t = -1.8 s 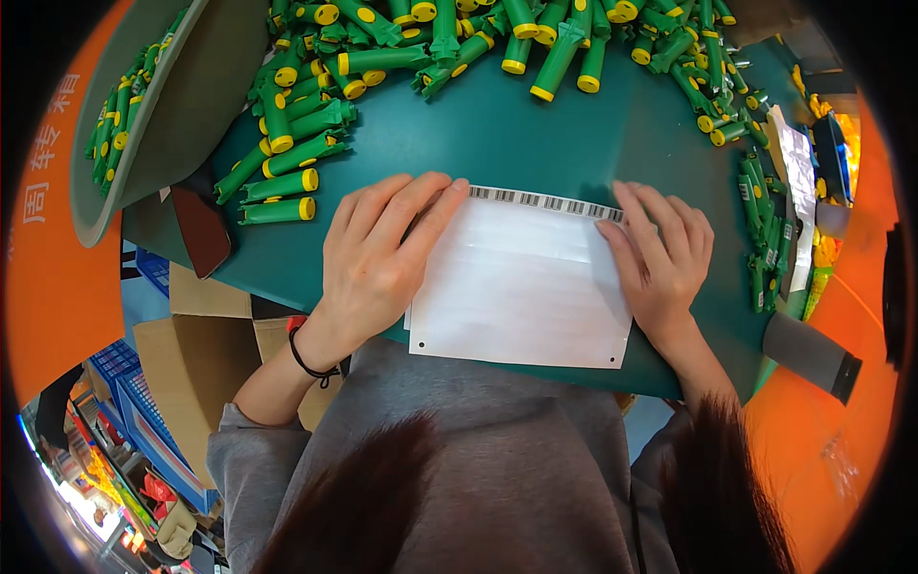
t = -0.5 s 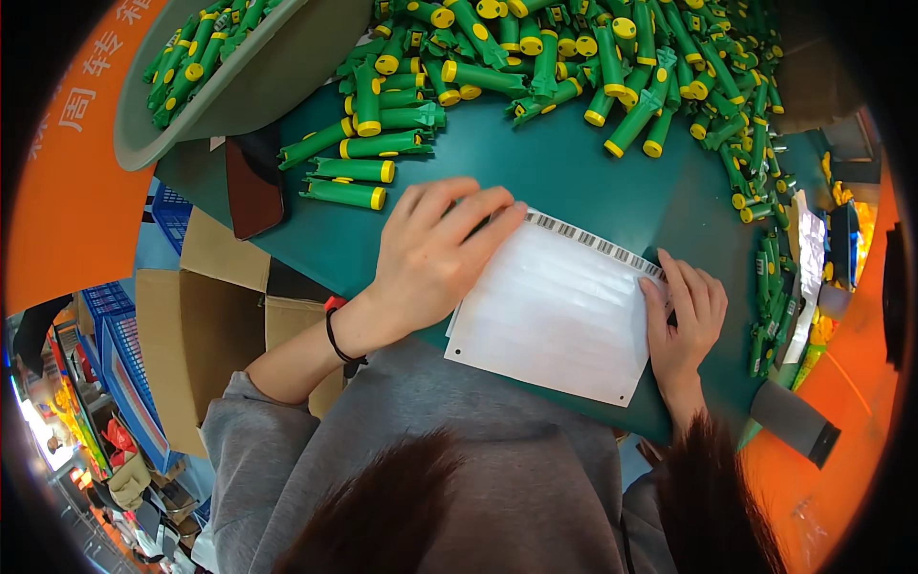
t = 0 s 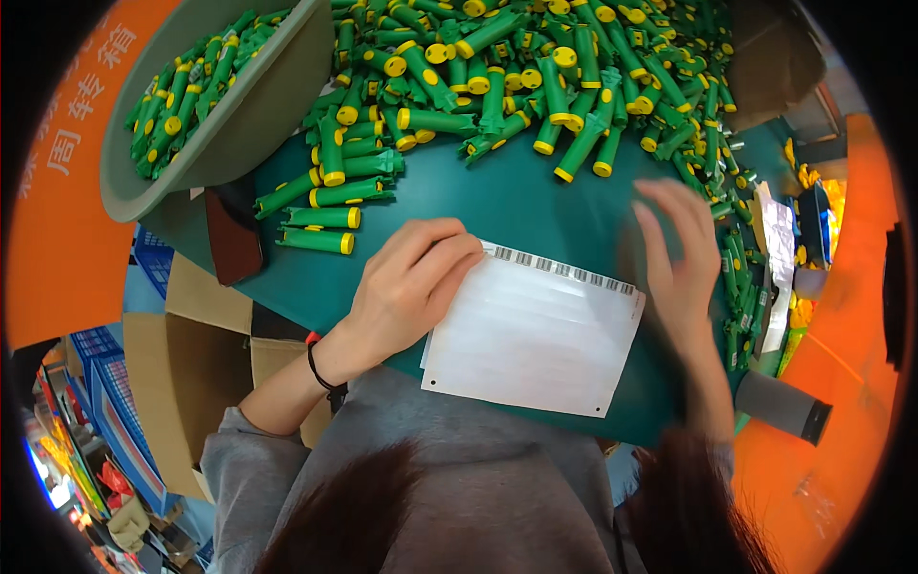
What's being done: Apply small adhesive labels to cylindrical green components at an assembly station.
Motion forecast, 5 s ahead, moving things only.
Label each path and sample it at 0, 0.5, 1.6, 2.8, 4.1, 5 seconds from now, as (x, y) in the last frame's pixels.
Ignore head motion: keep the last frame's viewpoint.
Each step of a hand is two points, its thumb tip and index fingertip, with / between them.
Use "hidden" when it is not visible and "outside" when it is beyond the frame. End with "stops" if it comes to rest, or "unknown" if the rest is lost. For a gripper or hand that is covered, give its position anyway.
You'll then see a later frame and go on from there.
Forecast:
green cylinder with yellow cap: (585, 143) (613, 178) (590, 303) (175, 23) hidden hidden
green cylinder with yellow cap: (608, 146) (608, 146) (608, 146) (608, 146) (605, 262) (579, 305)
small barcode label: (485, 250) (505, 264) (613, 308) hidden hidden hidden
small barcode label: (503, 254) (503, 254) (503, 254) (503, 254) (603, 284) (606, 309)
left hand: (468, 257)/(473, 245) (488, 268)/(490, 249) (593, 309)/(592, 295) (196, 52)/(185, 37) (560, 291)/(567, 276) (587, 300)/(580, 290)
right hand: (625, 220)/(644, 192) (621, 209)/(636, 176) (594, 323)/(599, 275) (592, 279)/(597, 238) (619, 285)/(632, 242) (603, 326)/(613, 278)

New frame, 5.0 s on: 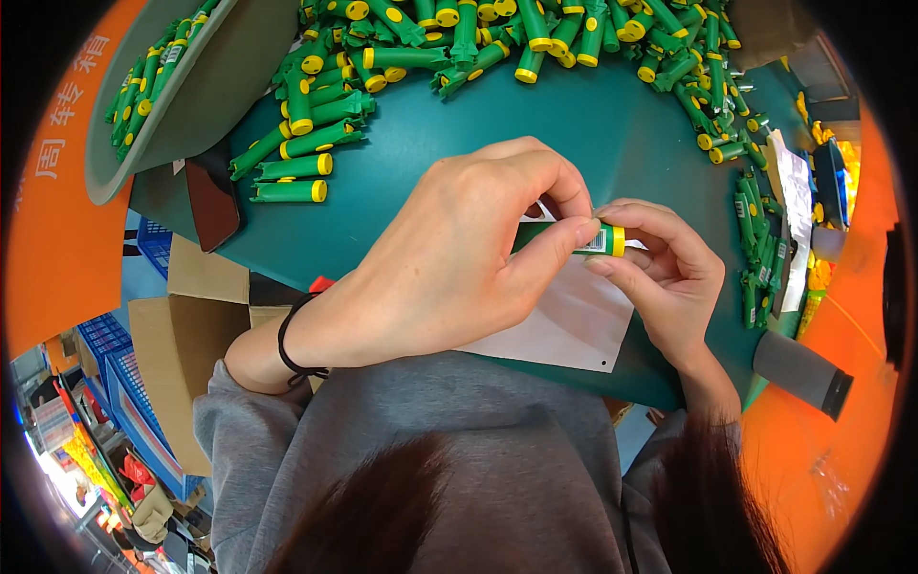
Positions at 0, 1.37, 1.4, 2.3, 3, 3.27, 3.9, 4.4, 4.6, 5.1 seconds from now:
green cylinder with yellow cap: (674, 75) (674, 75) (674, 75) (639, 110) (605, 156) (571, 226) (561, 226) (561, 228) (562, 228) (565, 219)
small barcode label: hidden (512, 192) (513, 192) (488, 160) (541, 186) (593, 235) (600, 231) (600, 232) (602, 232) hidden
white label backing sheet: (552, 301) (511, 271) (512, 270) (541, 301) stops
left hand: (573, 232)/(564, 220) (491, 209)/(499, 194) (493, 208)/(500, 192) (472, 165)/(465, 154) (501, 184)/(498, 166) (557, 230)/(561, 214) (563, 223)/(561, 211) (565, 224)/(561, 209) (569, 231)/(563, 211) (600, 217)/(581, 242)
right hand: (597, 266)/(604, 208) (554, 232)/(554, 193) (556, 228)/(557, 190) (664, 116)/(669, 114) (621, 187)/(627, 144) (595, 252)/(603, 184) (595, 255)/(605, 197) (594, 257)/(606, 198) (595, 259)/(606, 200) (591, 264)/(602, 202)

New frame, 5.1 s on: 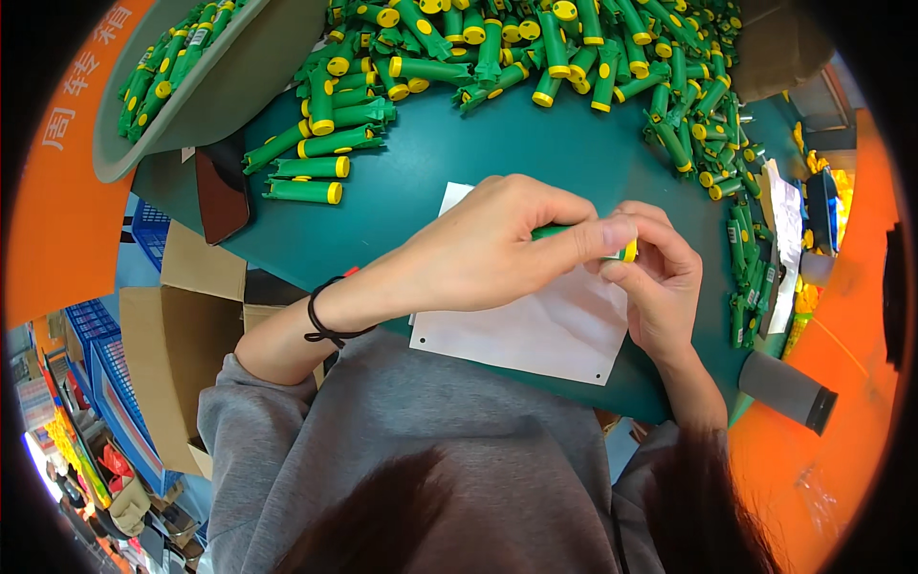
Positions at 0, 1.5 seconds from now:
left hand: (607, 238)/(587, 260) (528, 198)/(524, 174)
right hand: (593, 281)/(608, 224) (655, 179)/(667, 151)

